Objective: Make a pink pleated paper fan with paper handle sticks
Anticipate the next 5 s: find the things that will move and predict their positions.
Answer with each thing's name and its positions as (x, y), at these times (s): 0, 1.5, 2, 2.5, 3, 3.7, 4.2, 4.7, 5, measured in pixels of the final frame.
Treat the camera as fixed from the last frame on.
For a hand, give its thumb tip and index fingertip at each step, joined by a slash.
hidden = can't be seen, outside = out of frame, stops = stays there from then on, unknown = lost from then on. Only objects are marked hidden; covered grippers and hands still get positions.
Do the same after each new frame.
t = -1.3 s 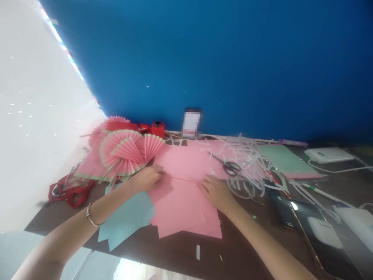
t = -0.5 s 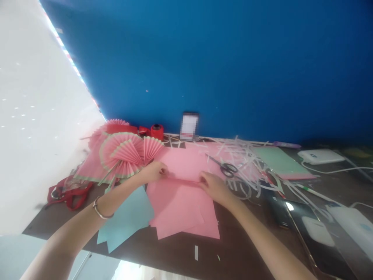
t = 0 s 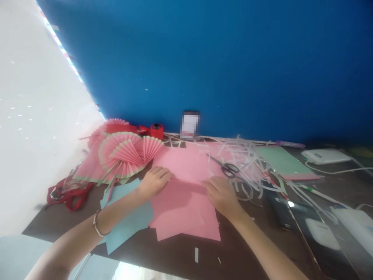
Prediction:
pink pleated paper strip with green ends: (185, 182) (186, 191) (184, 191) (182, 190) (185, 189) (186, 180) (188, 177) stops
left hand: (168, 178)/(171, 177) (180, 190)/(187, 190) (178, 188)/(171, 190) (177, 189)/(164, 186) (179, 186)/(179, 189) (181, 178)/(190, 177) (183, 180)/(192, 177) stops
right hand: (207, 184)/(203, 187) (196, 197)/(188, 194) (198, 194)/(193, 194) (194, 189)/(194, 194) (195, 188)/(194, 192) (202, 186)/(202, 178) (208, 179)/(207, 175) (206, 179)/(205, 180) (207, 179)/(204, 180)

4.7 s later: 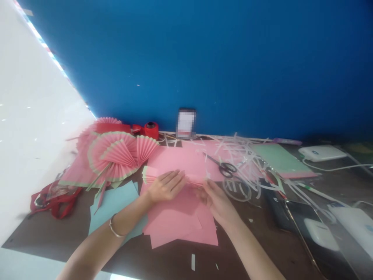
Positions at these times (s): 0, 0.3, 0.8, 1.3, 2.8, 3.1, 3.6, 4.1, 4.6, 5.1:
pink pleated paper strip with green ends: (184, 179) (184, 177) (177, 173) (175, 175) (176, 175) (177, 171) (177, 168) (185, 213) (181, 218) (179, 224)
left hand: (178, 184)/(189, 180) (179, 184)/(189, 181) (187, 176)/(191, 179) (183, 173)/(188, 179) (181, 171)/(182, 178) (176, 167)/(174, 175) (167, 158)/(168, 161) (194, 196)/(194, 199) (196, 199)/(183, 209) (197, 211)/(189, 219)
right hand: (202, 181)/(201, 181) (203, 181)/(200, 181) (200, 182)/(197, 182) (197, 181)/(196, 185) (200, 180)/(201, 178) (201, 180)/(203, 179) (200, 181)/(200, 180) (190, 189)/(190, 176) (195, 184)/(196, 184) (221, 173)/(213, 179)

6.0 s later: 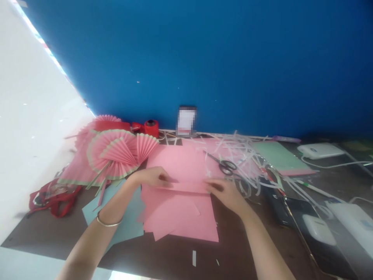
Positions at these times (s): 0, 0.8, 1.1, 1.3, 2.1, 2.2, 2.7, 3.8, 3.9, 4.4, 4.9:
pink pleated paper strip with green ends: (184, 187) (181, 180) (181, 179) (180, 179) (182, 178) (182, 178) (180, 180) (181, 181) (181, 181) (182, 162) (176, 169)
left hand: (171, 186)/(160, 186) (162, 176)/(161, 179) (161, 174)/(162, 176) (161, 174)/(161, 176) (171, 177)/(171, 178) (167, 176)/(169, 177) (155, 172)/(163, 175) (165, 175)/(163, 173) (165, 176)/(164, 172) (181, 169)/(181, 172) (182, 168)/(186, 169)
right hand: (206, 185)/(203, 183) (201, 185)/(200, 186) (201, 184)/(200, 187) (201, 184)/(201, 188) (195, 182)/(197, 185) (196, 183)/(199, 187) (201, 187)/(198, 190) (198, 186)/(198, 185) (198, 187)/(200, 189) (203, 178)/(197, 172) (191, 185)/(192, 172)

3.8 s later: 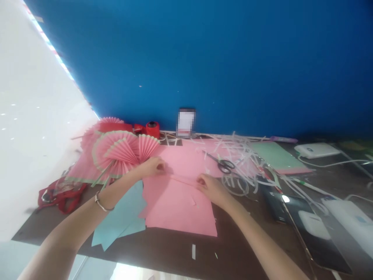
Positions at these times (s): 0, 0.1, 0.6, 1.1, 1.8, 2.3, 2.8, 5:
pink pleated paper strip with green ends: (181, 179) (181, 179) (182, 160) (177, 168) (183, 175) (178, 173) (178, 172) (204, 177)
left hand: (166, 173)/(164, 172) (165, 175)/(165, 171) (181, 168)/(181, 170) (182, 166)/(185, 167) (174, 161)/(180, 161) (163, 154)/(170, 155) (169, 157)/(178, 159) (194, 187)/(188, 195)
right hand: (197, 184)/(197, 183) (198, 185)/(199, 187) (201, 176)/(196, 170) (191, 182)/(191, 170) (190, 183)/(195, 193) (189, 184)/(195, 195) (190, 183)/(193, 192) unknown

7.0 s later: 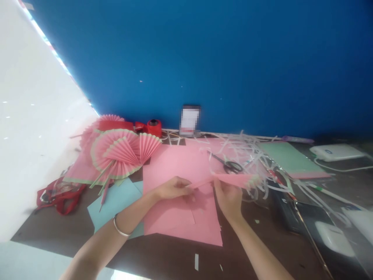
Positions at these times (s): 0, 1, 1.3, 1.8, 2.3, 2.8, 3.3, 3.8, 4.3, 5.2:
pink pleated paper strip with green ends: (214, 179) (201, 187) (202, 183) (199, 179) (196, 179) (197, 179) (197, 180) (199, 180) (199, 183) (201, 183)
left hand: (194, 190)/(197, 194) (192, 188)/(196, 192) (192, 190)/(196, 187) (193, 187)/(192, 174) (189, 184)/(188, 171) (189, 186)/(188, 172) (189, 186)/(189, 173) (187, 180)/(185, 178) (186, 180)/(186, 181) (185, 182)/(190, 184)
right hand: (214, 177)/(210, 182) (215, 185)/(206, 171) (216, 185)/(208, 172) (211, 180)/(209, 178) (210, 185)/(207, 184) (208, 185)/(205, 183) (208, 185)/(206, 184) (209, 184)/(209, 178) (211, 184)/(209, 182) (211, 183)/(211, 177)

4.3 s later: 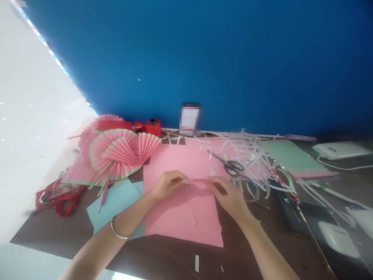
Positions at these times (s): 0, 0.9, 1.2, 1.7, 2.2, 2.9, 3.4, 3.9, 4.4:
pink pleated paper strip with green ends: (199, 183) (202, 183) (203, 185) (201, 183) (202, 182) (200, 176) (216, 168) (228, 177) (217, 177)
bow-shaped pink pleated fan section: (140, 152) (140, 152) (140, 152) (140, 152) (140, 152) (140, 151) (155, 152) (174, 158) (181, 168)
left hand: (186, 181)/(186, 181) (186, 183)/(190, 185) (189, 182)/(189, 185) (189, 181)/(186, 182) (191, 181)/(186, 183) (145, 159)/(137, 162) (154, 164)/(154, 162) (172, 169)/(173, 163) (174, 183)/(187, 174)
right hand: (211, 185)/(210, 182) (212, 183)/(212, 177) (213, 184)/(214, 184) (214, 183)/(214, 186) (216, 181)/(216, 189) (215, 180)/(212, 179) (222, 178)/(225, 174) (221, 179)/(225, 177) (208, 180)/(211, 181)

